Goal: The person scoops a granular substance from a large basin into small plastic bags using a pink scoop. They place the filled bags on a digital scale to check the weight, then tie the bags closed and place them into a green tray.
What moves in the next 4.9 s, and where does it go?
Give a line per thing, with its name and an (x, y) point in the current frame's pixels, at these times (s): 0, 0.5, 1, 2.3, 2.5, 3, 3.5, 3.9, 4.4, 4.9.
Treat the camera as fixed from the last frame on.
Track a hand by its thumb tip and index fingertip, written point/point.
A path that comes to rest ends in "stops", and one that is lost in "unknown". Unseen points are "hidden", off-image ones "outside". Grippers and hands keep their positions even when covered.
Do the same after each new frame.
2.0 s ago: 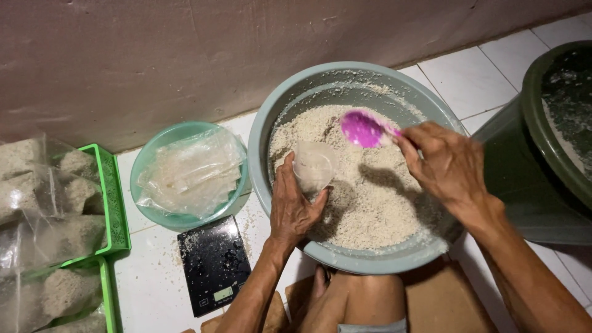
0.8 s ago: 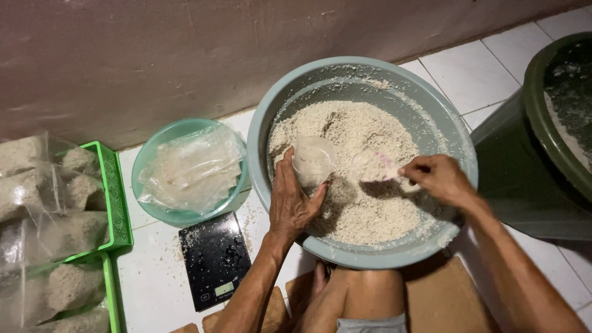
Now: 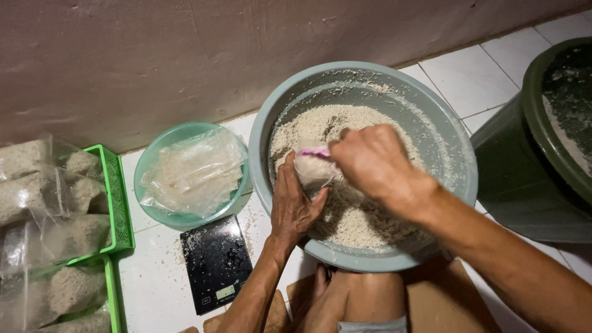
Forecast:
pink plastic scoop: (324, 152) (384, 137) (375, 177) (397, 178) (405, 178) stops
small clear zip bag of grains: (314, 169) (311, 166) (300, 172) (315, 164) (334, 155) (341, 149) (351, 162) (357, 175) (357, 166) (356, 169)
left hand: (326, 188)/(293, 152) (319, 188)/(289, 153) (313, 188)/(281, 155) (343, 196)/(290, 146) (359, 196)/(310, 145) (358, 189)/(319, 156) (313, 153)/(294, 145) (316, 155)/(301, 140) (363, 191)/(326, 142) (373, 198)/(350, 166)
right hand: (346, 161)/(347, 165) (407, 149)/(414, 151) (381, 181)/(386, 183) (328, 159)/(333, 161) (350, 145)/(363, 148) (369, 135)/(378, 143) (371, 147)/(373, 152) (371, 165)/(373, 170) (376, 153)/(385, 159) (374, 143)/(375, 138)

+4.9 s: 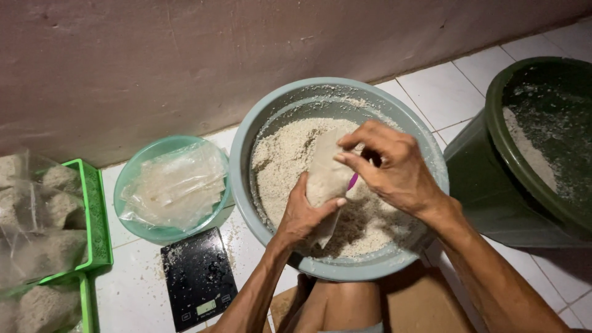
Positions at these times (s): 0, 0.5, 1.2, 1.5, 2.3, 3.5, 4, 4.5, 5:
small clear zip bag of grains: (328, 180) (325, 185) (331, 175) (321, 163) (251, 206) (173, 261) stops
left hand: (346, 208)/(325, 178) (343, 200)/(332, 184) (345, 202)/(320, 175) (338, 191)/(305, 159) (235, 221)/(230, 183) (148, 271)/(149, 266) (159, 277)/(140, 257) (152, 285)/(138, 265) (146, 293)/(140, 280)
right hand: (341, 156)/(343, 152) (359, 170)/(371, 168) (332, 185)/(338, 158) (324, 180)/(329, 182) (257, 204)/(257, 210) (189, 254)/(181, 252) (196, 261)/(185, 230) (208, 261)/(199, 235) (219, 259)/(213, 240)

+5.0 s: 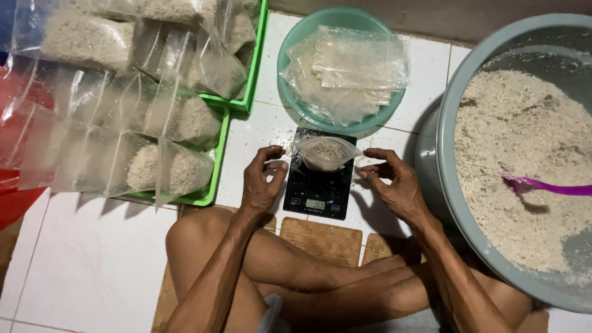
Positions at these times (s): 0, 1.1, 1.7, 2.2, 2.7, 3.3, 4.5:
small clear zip bag of grains: (327, 154) (327, 154) (327, 154) (326, 151) (350, 163) (359, 177) (426, 274)
left hand: (286, 164)/(282, 148) (282, 164)/(279, 155) (285, 163)/(283, 154) (300, 140)/(304, 136) (332, 147)/(337, 150) (323, 151)/(329, 152) (427, 240)/(420, 248)
right hand: (363, 175)/(365, 152) (368, 191)/(370, 176) (365, 171)/(372, 148) (354, 151)/(351, 145) (396, 163)/(397, 153) (412, 176)/(415, 173) (468, 262)/(467, 264)

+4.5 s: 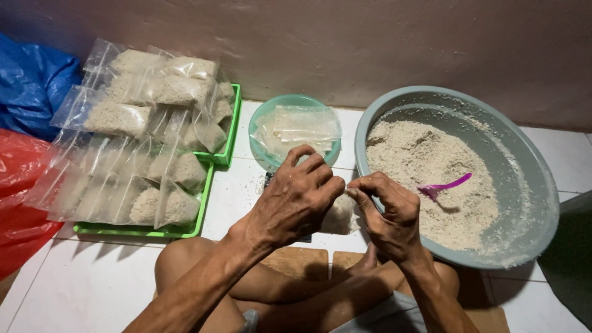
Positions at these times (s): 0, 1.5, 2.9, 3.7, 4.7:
small clear zip bag of grains: (340, 213) (327, 215) (322, 203) (291, 186) (172, 122)
left hand: (333, 187)/(330, 192) (320, 193)/(312, 194) (299, 187)/(296, 191) (268, 175)/(262, 174) (192, 131)/(183, 139)
right hand: (348, 185)/(348, 186) (332, 191)/(331, 192) (339, 185)/(342, 183) (310, 169)/(310, 165) (192, 83)/(192, 78)

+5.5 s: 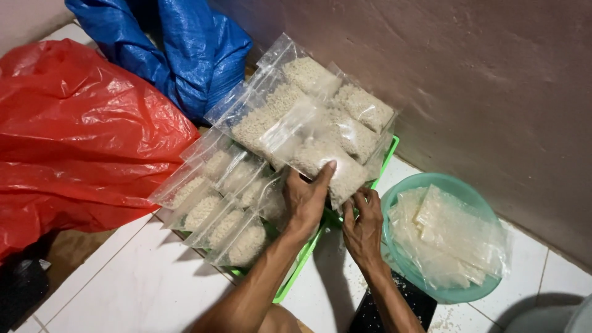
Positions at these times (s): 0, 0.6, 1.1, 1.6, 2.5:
left hand: (332, 171)/(308, 169) (319, 164)/(311, 181) (307, 174)/(300, 196) (327, 171)/(328, 144) (323, 175)/(321, 137)
right hand: (351, 200)/(345, 196) (351, 200)/(346, 202) (343, 184)/(342, 192) (346, 181)/(358, 178) (347, 221)/(347, 214)

